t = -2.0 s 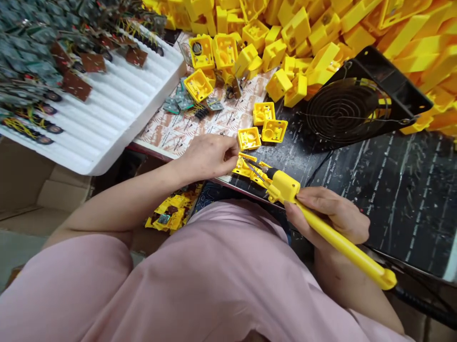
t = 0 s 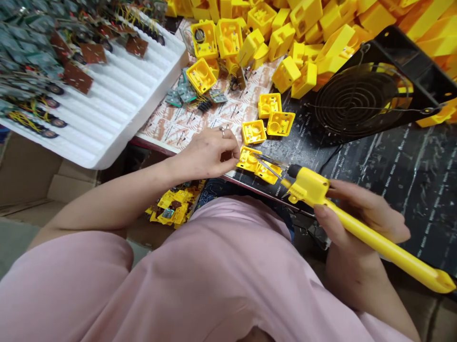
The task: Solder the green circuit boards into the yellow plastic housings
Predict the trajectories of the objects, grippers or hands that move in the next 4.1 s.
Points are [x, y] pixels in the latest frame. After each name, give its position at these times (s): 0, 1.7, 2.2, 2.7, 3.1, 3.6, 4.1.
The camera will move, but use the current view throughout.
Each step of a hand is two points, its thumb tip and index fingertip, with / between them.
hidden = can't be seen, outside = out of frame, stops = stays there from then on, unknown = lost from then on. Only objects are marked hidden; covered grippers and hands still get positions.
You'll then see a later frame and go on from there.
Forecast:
yellow soldering gun: [311, 187] [286, 188] [311, 170] [334, 153] [304, 150] [300, 150] [308, 146]
left hand: [233, 158]/[233, 161] [234, 159]/[233, 162] [235, 159]/[234, 163] [235, 157]/[236, 157] [213, 163]/[217, 162] [249, 84]/[257, 75] [251, 4]/[257, 25]
right hand: [309, 199]/[335, 180] [291, 206]/[301, 210] unknown

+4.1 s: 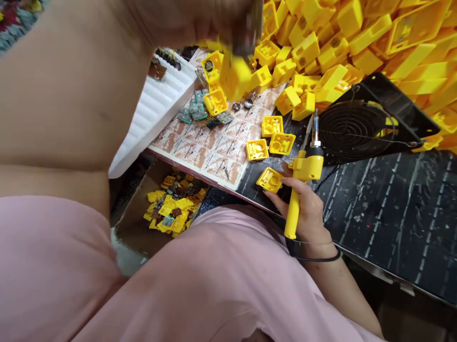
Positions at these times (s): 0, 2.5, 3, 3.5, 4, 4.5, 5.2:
yellow soldering gun: [308, 167] [288, 206] [273, 205] [299, 200] [315, 198] [322, 197] [325, 195]
yellow plastic housing: [234, 74] [240, 175] [241, 174] [242, 175] [241, 175] [205, 186] hidden
left hand: [263, 61]/[265, 66] [223, 175]/[225, 177] [225, 174]/[225, 176] [227, 174]/[227, 176] [225, 172]/[225, 174] [211, 188]/[217, 171] [213, 120]/[217, 121]
right hand: [266, 193]/[278, 180] [287, 222]/[300, 206] [275, 223]/[283, 223] [299, 222]/[308, 212] [306, 208]/[341, 196] [319, 208]/[352, 198] [323, 204]/[356, 196]

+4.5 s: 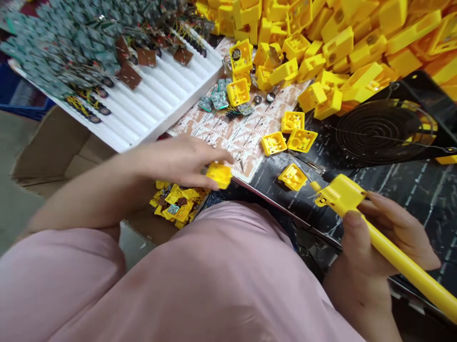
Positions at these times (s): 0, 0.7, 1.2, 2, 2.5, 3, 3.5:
yellow soldering gun: [343, 196] [347, 194] [344, 194] [279, 127] [290, 154] [281, 176] [274, 195]
yellow plastic housing: [239, 92] [239, 92] [238, 99] [243, 149] [245, 167] stops
left hand: [226, 177]/[232, 161] [233, 110]/[236, 112] [252, 100]/[251, 104] [236, 158]/[231, 162] [234, 158]/[235, 160] [237, 158]/[237, 158] [237, 156]/[237, 158]
right hand: [338, 207]/[378, 198] [343, 204]/[384, 196] [342, 204]/[380, 195] [247, 165]/[250, 150] [253, 188]/[258, 173] unknown

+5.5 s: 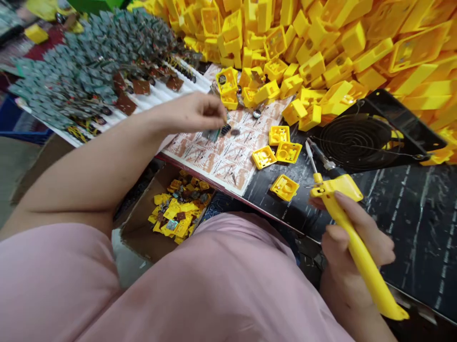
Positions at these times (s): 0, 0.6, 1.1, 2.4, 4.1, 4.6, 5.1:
yellow soldering gun: hidden [340, 193] [306, 173] [267, 159] [291, 227] [283, 226] [275, 224]
yellow housing with round speaker: [226, 80] [215, 30] [240, 175] [240, 182] stops
left hand: [220, 122]/[219, 123] [233, 53]/[221, 28] [232, 183]/[244, 155] [230, 180]/[233, 182] [229, 179]/[225, 181] [235, 185]/[225, 180] [236, 185]/[224, 180]

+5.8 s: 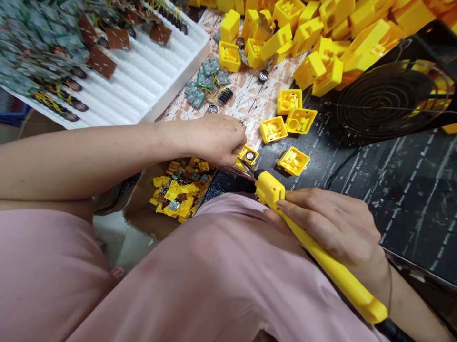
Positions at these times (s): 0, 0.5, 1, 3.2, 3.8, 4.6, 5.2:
yellow soldering gun: [270, 191] [305, 188] [325, 178] [279, 132] [269, 127] [283, 170] [292, 198]
yellow plastic housing: hidden hidden hidden [245, 158] [251, 162] [253, 167] [254, 167]
left hand: [233, 158]/[226, 156] [230, 156]/[225, 156] [228, 139]/[232, 143] [235, 137]/[238, 140] [236, 155]/[238, 159] [241, 154]/[241, 158] [248, 155]/[240, 158]
right hand: [278, 216]/[274, 216] [313, 218]/[308, 207] [316, 198]/[341, 177] [241, 165]/[252, 145] [249, 173]/[250, 150] unknown

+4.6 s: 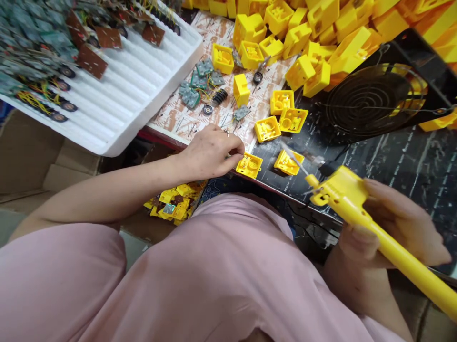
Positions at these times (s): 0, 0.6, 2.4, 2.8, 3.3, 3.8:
yellow soldering gun: [279, 167] [288, 194] [350, 140] [295, 100] [270, 100] [284, 99]
yellow plastic housing: [241, 90] [241, 90] [248, 130] [244, 134] [245, 136] [249, 137]
left hand: [238, 153]/[237, 157] [244, 154]/[236, 157] [247, 111]/[241, 107] [216, 112]/[227, 113] [225, 119]/[223, 123] [232, 119]/[230, 122]

